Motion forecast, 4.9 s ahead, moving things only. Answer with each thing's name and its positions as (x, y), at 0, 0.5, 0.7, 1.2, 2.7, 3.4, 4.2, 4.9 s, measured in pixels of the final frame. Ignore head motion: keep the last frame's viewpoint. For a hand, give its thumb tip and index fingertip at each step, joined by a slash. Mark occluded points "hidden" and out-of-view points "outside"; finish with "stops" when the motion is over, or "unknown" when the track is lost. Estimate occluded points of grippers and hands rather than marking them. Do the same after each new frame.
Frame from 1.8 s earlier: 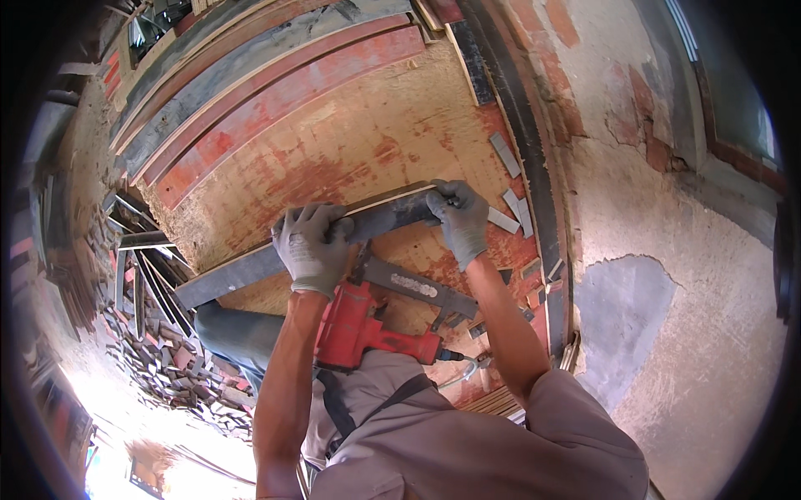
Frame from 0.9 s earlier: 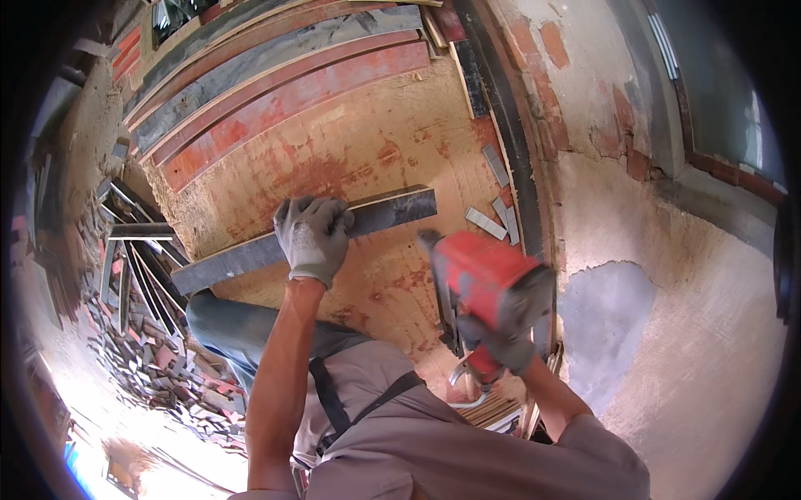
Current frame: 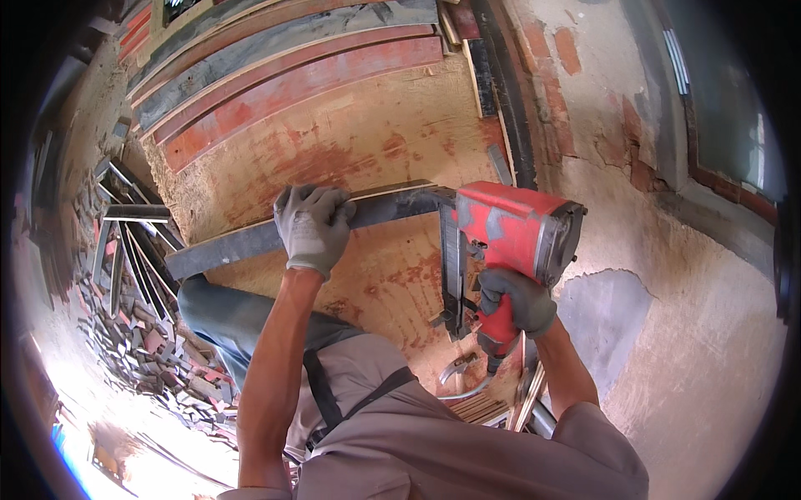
red pneumatic nail gun: (501, 250) (476, 246) (457, 249) (454, 258) (451, 267) (441, 266) (401, 282) (385, 284)
black plywood strip assembly: (300, 226) (285, 231) (276, 235) (292, 228) (338, 219) (352, 215) (357, 213) (348, 220)
left hand: (348, 203)/(344, 201) (348, 203)/(343, 200) (348, 204)/(344, 200) (203, 225)/(178, 241) (218, 250)/(225, 252) (241, 247)/(252, 247) (270, 245)/(279, 243) (276, 244)/(290, 240)
right hand: (486, 278)/(493, 293) (465, 276)/(470, 293) (452, 279)/(457, 298) (449, 280)/(457, 300) (436, 298)/(440, 314) (428, 297)/(430, 310) (398, 315)/(397, 320) (386, 332)/(382, 319)

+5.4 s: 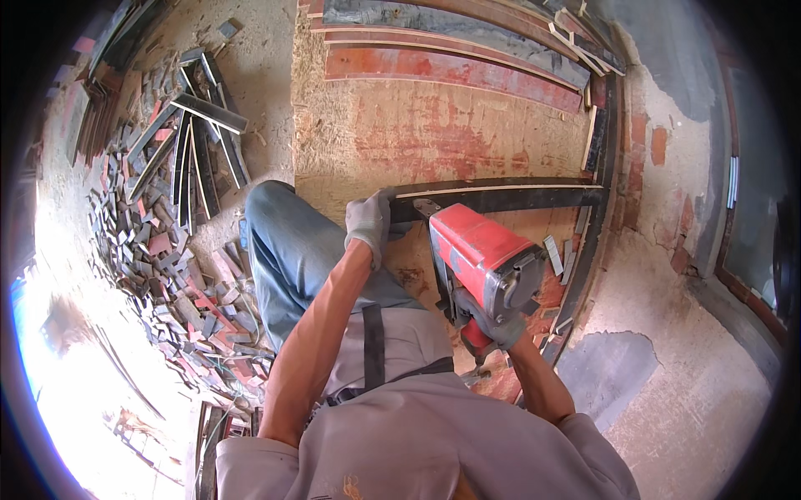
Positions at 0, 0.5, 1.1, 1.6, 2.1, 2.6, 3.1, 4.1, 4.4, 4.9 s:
red pneumatic nail gun: (478, 265) (447, 282) (436, 287) stops
black plywood strip assembly: (496, 197) (427, 168) (167, 125) (157, 145) stops
red plywood strip: (457, 69) (457, 69) (457, 69) (440, 75) (437, 108) (425, 137) (423, 134) (436, 150) (437, 148) (445, 147)
red plywood strip: hidden hidden hidden hidden (447, 85) (447, 85) (444, 84) (431, 111) (422, 130) (429, 132)
left hand: (388, 191)/(398, 198) (290, 183)/(294, 168) (193, 204)/(182, 193) (308, 74)/(300, 63) (315, 106)/(311, 84) (299, 153)/(294, 139) (300, 145)/(286, 126) (314, 148)/(281, 119) (315, 138)/(282, 103) (316, 136)/(285, 106)
right hand: (460, 308)/(458, 285) (434, 305)/(461, 268) (521, 120)/(544, 103) (533, 108)/(559, 104) (529, 139)/(537, 126) (503, 104)/(499, 77) (492, 113)/(493, 77) (449, 123)/(449, 104) (449, 143)/(449, 129) (543, 173)/(540, 173)

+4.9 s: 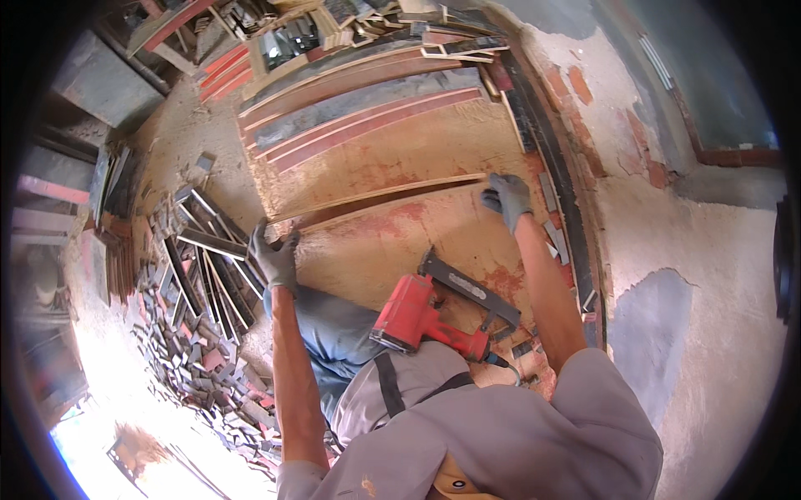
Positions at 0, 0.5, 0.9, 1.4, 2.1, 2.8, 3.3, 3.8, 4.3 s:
red plywood strip: (388, 200) (384, 217) (372, 206) (377, 217) (388, 241) (393, 234) (386, 232) (390, 231) (397, 227)
red plywood strip: (378, 192) (380, 198) (370, 193) (374, 207) (382, 229) (387, 227) (381, 226) (384, 228) (388, 226)
left hand: (294, 234)/(262, 220) (268, 224)/(255, 222) (251, 226)/(252, 227) (264, 242)/(256, 238) (265, 258)/(261, 256) (284, 248)/(268, 239) (409, 246)/(399, 217) (440, 222)/(436, 210) (438, 216)/(438, 209)
right hand: (488, 176)/(489, 177) (497, 185)/(494, 181) (481, 167)/(480, 161) (484, 182)/(484, 178) (489, 216)/(492, 208) (489, 211)/(489, 206) (491, 210)/(490, 209) stops

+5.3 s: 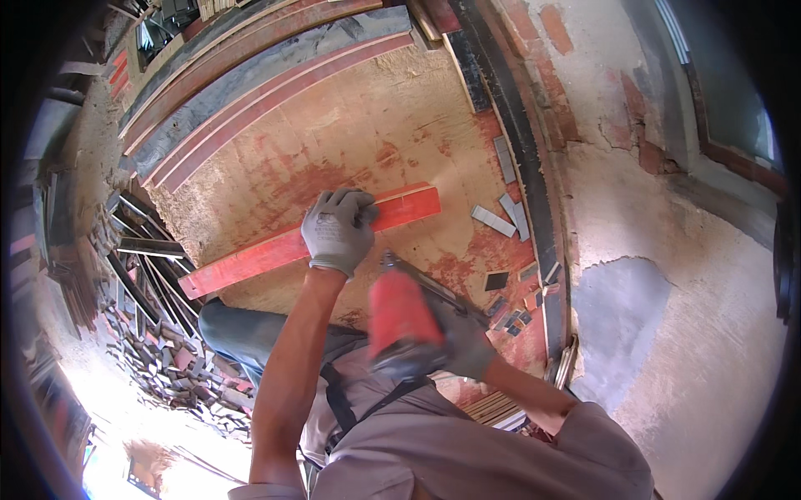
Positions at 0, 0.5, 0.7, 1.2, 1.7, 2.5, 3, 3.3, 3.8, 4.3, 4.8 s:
red pneumatic nail gun: (411, 319) (505, 250) (503, 249) (488, 249) (473, 256) (471, 263) (463, 269) (461, 266) (441, 272) stops
red plywood strip: (308, 240) (307, 242) (307, 242) (303, 242) (300, 244) (311, 240) (335, 241) (335, 240) (343, 236) stops
red plywood strip: (305, 227) (304, 230) (304, 230) (299, 230) (296, 232) (306, 223) (331, 222) (331, 221) (337, 217) stops
left hand: (367, 209)/(369, 203) (365, 209)/(368, 204) (366, 209)/(370, 205) (371, 208)/(369, 206) (371, 208)/(370, 203) (187, 268)/(202, 266) (209, 276)/(221, 271) (210, 277)/(221, 272) (218, 280)/(226, 278) (244, 293)/(225, 278) (225, 276)/(229, 278)
right hand: (421, 341)/(425, 298) (495, 284)/(492, 291) (493, 283)/(491, 289) (482, 284)/(484, 298) (467, 285)/(474, 306) (467, 285)/(474, 303) (456, 300)/(459, 319) (455, 294)/(459, 313) (433, 308)/(433, 296) (431, 303)/(433, 313) (429, 309)/(429, 297)

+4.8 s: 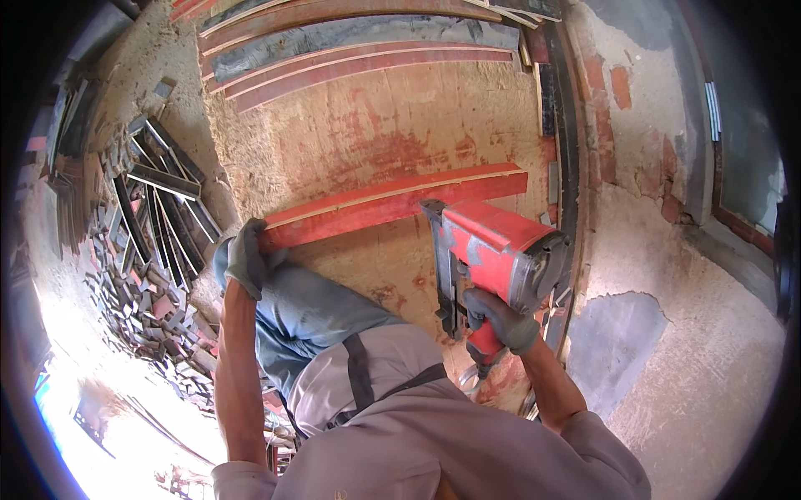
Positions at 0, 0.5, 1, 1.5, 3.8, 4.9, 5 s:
red pneumatic nail gun: (491, 262) (469, 261) (458, 266) (455, 267) (407, 303) stops
red plywood strip: (393, 207) (404, 209) (414, 199) (426, 188) (113, 215) (137, 213) (137, 213)
red plywood strip: (390, 187) (401, 189) (409, 180) (420, 170) (107, 217) (136, 209) (136, 209)
gray plywood strip: (360, 30) (360, 30) (360, 30) (360, 30) (360, 30) (350, 81) (365, 76)
left hand: (260, 220)/(262, 223) (270, 224)/(277, 226) (286, 232)/(294, 227) (301, 228)/(310, 225) (164, 321)/(178, 299) (243, 265)/(240, 249) (253, 253)/(247, 235)
right hand: (470, 297)/(469, 287) (459, 289)/(456, 297) (446, 310)/(442, 286) (446, 301)/(446, 303) (410, 300)/(420, 287) (409, 86)/(394, 59) (414, 81)/(402, 56)

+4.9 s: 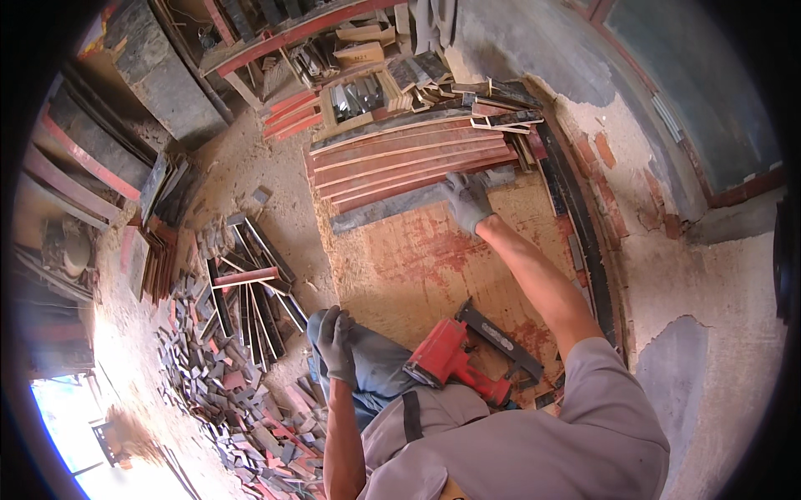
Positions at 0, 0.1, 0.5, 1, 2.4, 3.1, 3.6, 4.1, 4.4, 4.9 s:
gray plywood strip: (419, 199) (429, 195) (425, 253) (453, 267) (438, 277) (443, 271) (398, 278) (431, 267) hidden hidden
red plywood strip: (423, 182) (423, 182) (423, 182) (423, 182) (422, 256) (577, 201) (464, 271) (446, 278) (430, 283) (436, 287)
faded red plywood strip: (413, 162) (413, 162) (413, 162) (425, 156) (431, 217) stops
left hand: (339, 317)/(338, 307) (349, 309)/(345, 299) (365, 290)/(331, 261) (366, 295)/(366, 284) (364, 303)/(358, 291) (357, 295)/(343, 284) (348, 286)/(338, 288) (341, 289)/(340, 288) (347, 290)/(342, 291) (333, 289)/(327, 289)
right hand: (459, 198)/(446, 180) (461, 194)/(451, 177) (455, 255)/(454, 246) (424, 162)/(429, 131) (474, 254)/(479, 247) (567, 277)/(562, 257) (508, 291)/(508, 259) (479, 287)/(473, 257) (509, 268)/(526, 242) (532, 271)/(531, 268)

